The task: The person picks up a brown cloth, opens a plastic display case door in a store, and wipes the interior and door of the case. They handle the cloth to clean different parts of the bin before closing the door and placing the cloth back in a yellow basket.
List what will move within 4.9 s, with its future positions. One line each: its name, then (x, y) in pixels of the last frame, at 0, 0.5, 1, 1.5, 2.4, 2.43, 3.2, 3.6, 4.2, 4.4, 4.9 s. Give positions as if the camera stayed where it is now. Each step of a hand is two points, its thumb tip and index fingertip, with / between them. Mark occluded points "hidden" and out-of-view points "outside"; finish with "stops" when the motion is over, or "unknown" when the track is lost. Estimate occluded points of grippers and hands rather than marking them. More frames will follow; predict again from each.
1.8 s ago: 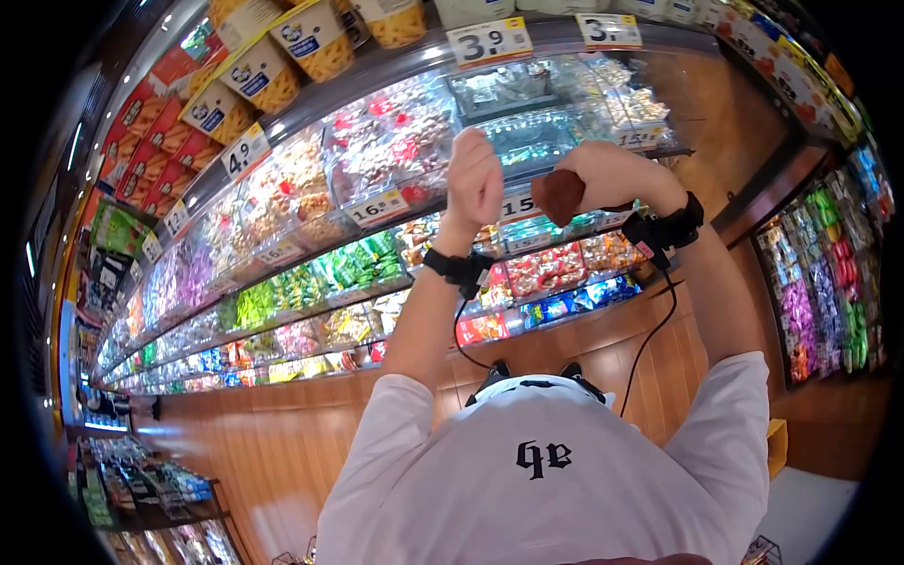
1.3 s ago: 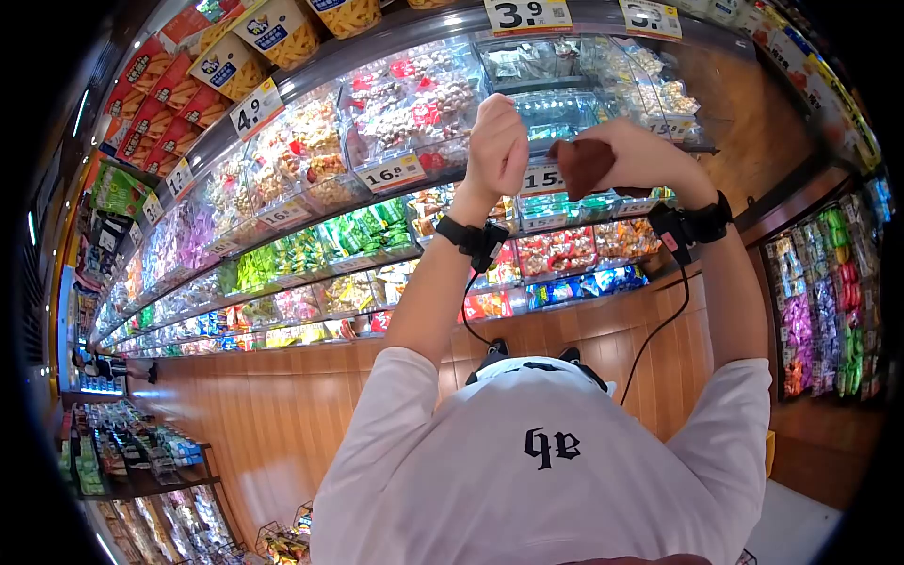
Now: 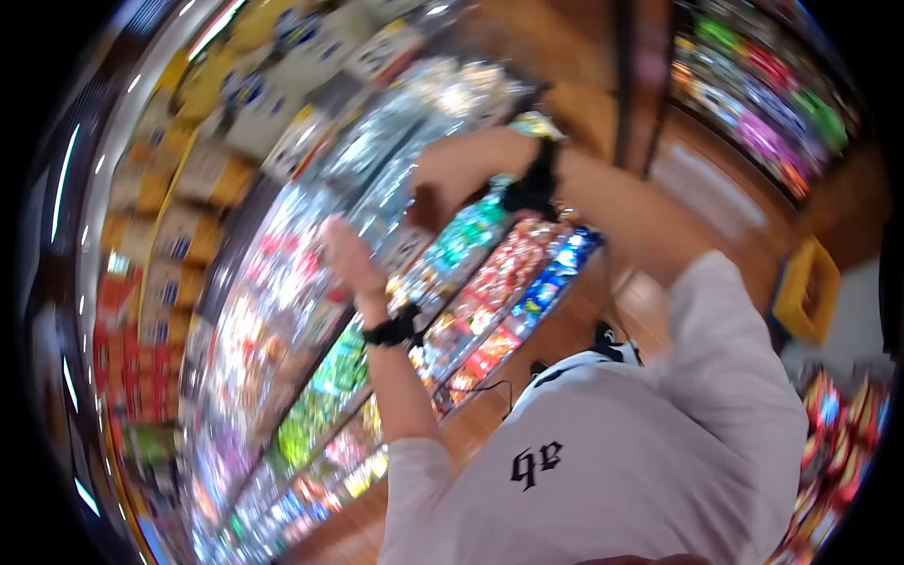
brown cloth: (425, 208) (506, 118) (538, 143) (520, 156) (538, 196) (535, 199) (522, 167) (528, 185) (516, 173) (511, 165) (517, 171)
clear plastic display bin: (384, 205) (384, 195) (378, 169) (436, 166) (419, 202) (417, 202) (423, 216) (429, 216) (432, 223) (434, 221) (439, 229)
left hand: (362, 243)/(346, 221) (364, 232)/(363, 230) (460, 159)/(411, 145) (503, 198)/(464, 203) (501, 238)/(481, 227) (500, 240)/(480, 228) (507, 237)/(490, 229) (505, 239)/(493, 233) (510, 246)/(501, 244) (513, 246)/(502, 244) (525, 254)/(508, 248)
right hand: (437, 226)/(450, 209) (498, 123)/(499, 102) (534, 117)/(536, 109) (511, 152)/(495, 163) (536, 152)/(510, 154) (542, 158)/(515, 160) (531, 123)/(508, 153) (536, 138)/(509, 151) (517, 125)/(492, 143) (507, 130)/(485, 144) (510, 127)/(488, 142)

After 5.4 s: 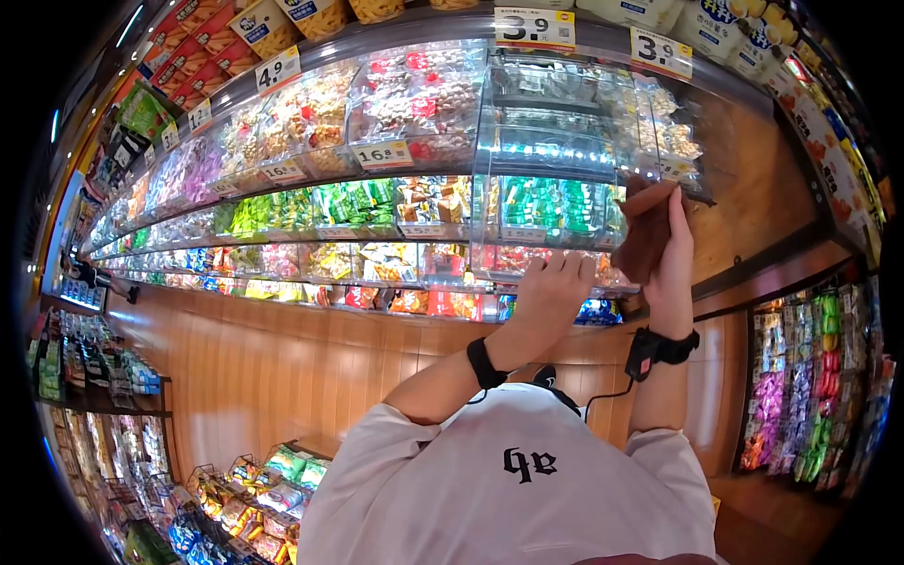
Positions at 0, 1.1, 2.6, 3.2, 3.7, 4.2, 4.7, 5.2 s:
clear plastic display bin: (552, 205) (550, 208) (543, 223) (546, 230) (547, 236) (556, 233) stops
left hand: (579, 288)/(578, 271) (571, 282)/(575, 276) (567, 290)/(570, 283) (561, 302)/(565, 288) (556, 309)/(557, 303) (559, 319)/(559, 318) (560, 322)/(564, 315) (572, 321)/(574, 317)
right hand: (681, 192)/(651, 178) (683, 194)/(652, 183) (657, 243)/(634, 225) (659, 223)/(636, 212) (659, 209)/(639, 202) (662, 183)/(639, 176) (660, 189)/(634, 182) (670, 195)/(646, 188)

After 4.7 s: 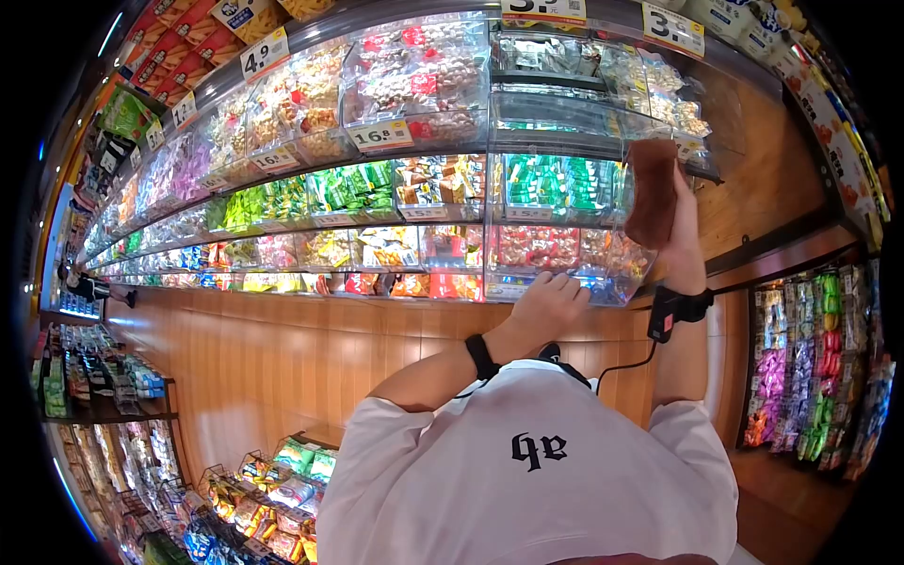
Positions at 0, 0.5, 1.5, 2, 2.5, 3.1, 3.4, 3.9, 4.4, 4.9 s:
brown cloth: (651, 192) (658, 202) (638, 251) (681, 216) (760, 201) (669, 213) (669, 222) (672, 190) (640, 170) (603, 198)
clear plastic display bin: (568, 212) (571, 214) (552, 210) (578, 204) (583, 199) (575, 201) (571, 203) (572, 203) (576, 203) (590, 204)
left hand: (574, 304)/(578, 297) (588, 304)/(589, 300) (600, 295)/(596, 288) (614, 291)/(610, 286) (609, 282)/(602, 279) (604, 282)/(604, 279) (599, 285)/(602, 280) (605, 286)/(607, 281) (614, 267)/(636, 221) (618, 262)/(657, 211)
right hand: (672, 167)/(646, 160) (686, 174)/(660, 166) (679, 227)/(645, 208) (723, 187)/(688, 177) (777, 197)/(771, 177) (658, 220)/(675, 190) (651, 231)/(652, 231) (659, 198)/(662, 195) (662, 210)/(665, 148) (637, 231)/(636, 173)

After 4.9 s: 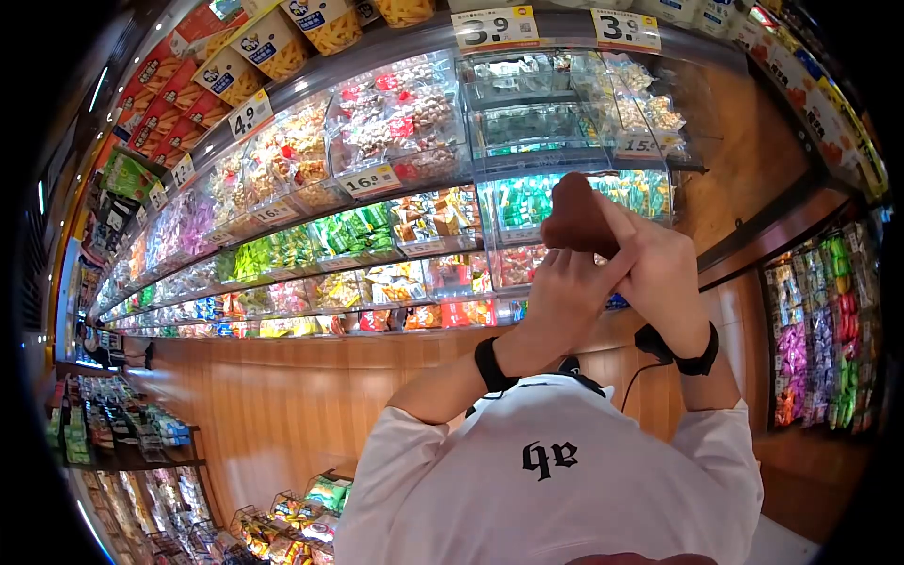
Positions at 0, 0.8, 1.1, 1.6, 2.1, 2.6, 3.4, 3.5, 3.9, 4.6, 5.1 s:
brown cloth: (578, 219) (576, 224) (388, 245) (455, 259) (468, 246) (473, 249) (488, 268) (483, 243) (473, 215) (461, 177) (489, 195)
clear plastic display bin: (568, 226) (574, 235) (579, 218) (568, 214) (575, 202) (568, 207) (573, 213) (571, 213) (578, 229) (580, 246) (598, 241)
left hand: (604, 274)/(629, 223) (625, 309)/(598, 212) (418, 258)/(344, 235) (470, 283)/(458, 240) (470, 262)/(442, 228) (462, 261)/(466, 235) (486, 287)/(479, 251) (473, 249)/(465, 218) (465, 216)/(456, 190) (451, 184)/(443, 155) (482, 198)/(479, 171)
right hand: (615, 244)/(603, 191) (655, 213)/(647, 196) (651, 210)/(645, 197) (649, 195)/(646, 186) (653, 198)/(650, 194) (647, 199)/(648, 189) (652, 196)/(656, 188) (650, 201)/(652, 191) (658, 208)/(657, 194) (672, 244)/(668, 229) (683, 256)/(676, 240)

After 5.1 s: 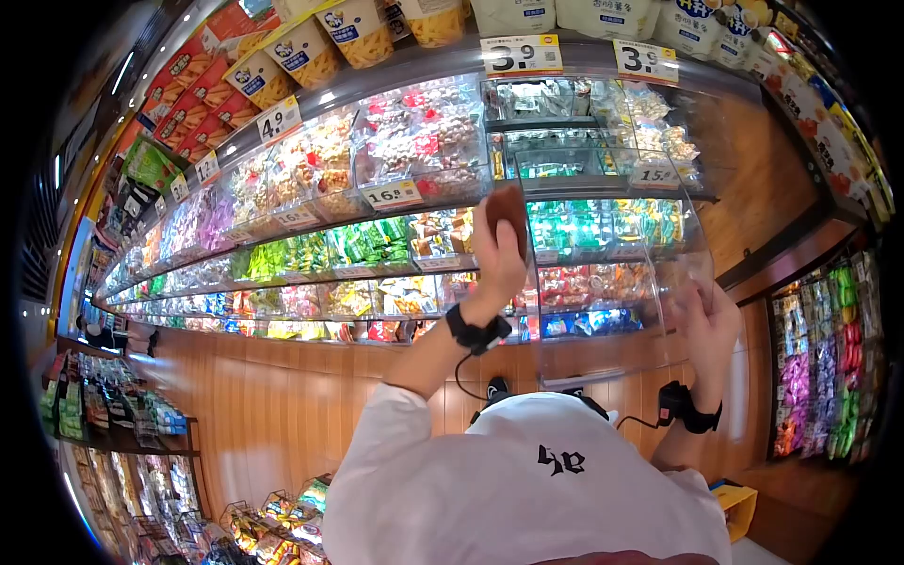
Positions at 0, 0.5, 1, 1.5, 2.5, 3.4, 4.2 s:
brown cloth: (508, 218) (470, 188) (477, 216) (511, 328) (467, 330) (390, 295) (269, 322)
clear plastic display bin: (610, 268) (596, 282) (588, 272) (597, 259) (568, 242) (518, 338) (587, 295)
left hand: (502, 220)/(500, 193) (447, 191)/(449, 170) (460, 214)/(447, 180) (496, 347)/(502, 299) (493, 352)/(455, 296) (393, 331)/(399, 272) (267, 314)/(264, 293)
right hand: (690, 286)/(685, 270) (696, 312)/(694, 291) (697, 312)/(698, 289) (711, 304)/(708, 284) (675, 284)/(679, 263) (613, 313)/(600, 255) (644, 381)/(671, 360)

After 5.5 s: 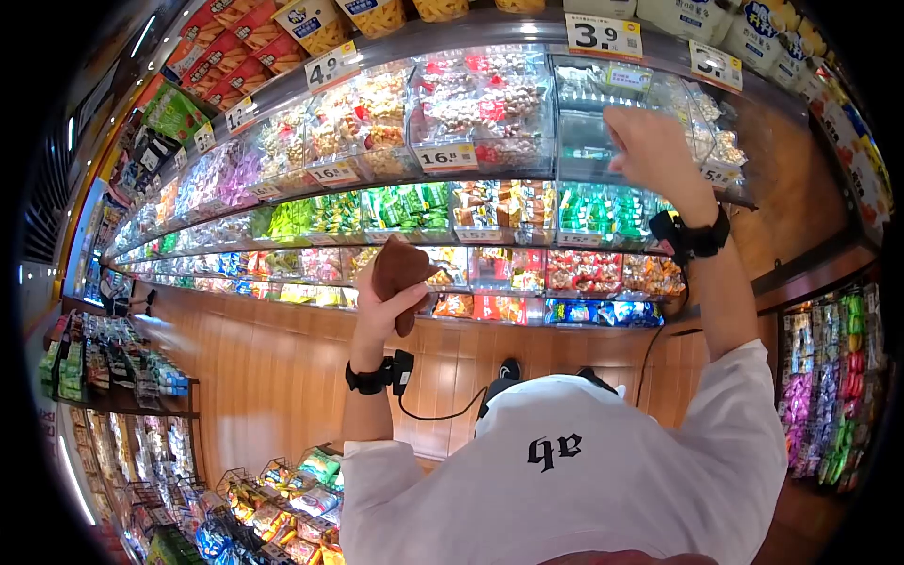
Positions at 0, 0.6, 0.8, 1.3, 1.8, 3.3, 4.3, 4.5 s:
brown cloth: (403, 275) (525, 242) (556, 227) (698, 221) (690, 145) (597, 128) (639, 146) (672, 154)
left hand: (419, 289)/(411, 254) (549, 266)/(541, 219) (582, 244)/(561, 194) (586, 130)/(589, 101) (558, 120)/(570, 110) (559, 114)/(573, 106) (560, 119)/(576, 112) (563, 124)/(577, 115)
right hand: (615, 162)/(623, 138) (609, 146)/(604, 110) (618, 160)/(636, 114) (698, 233)/(713, 211) (667, 145)/(694, 148) (578, 145)/(590, 124) (634, 144)/(653, 141) (666, 149)/(684, 149)

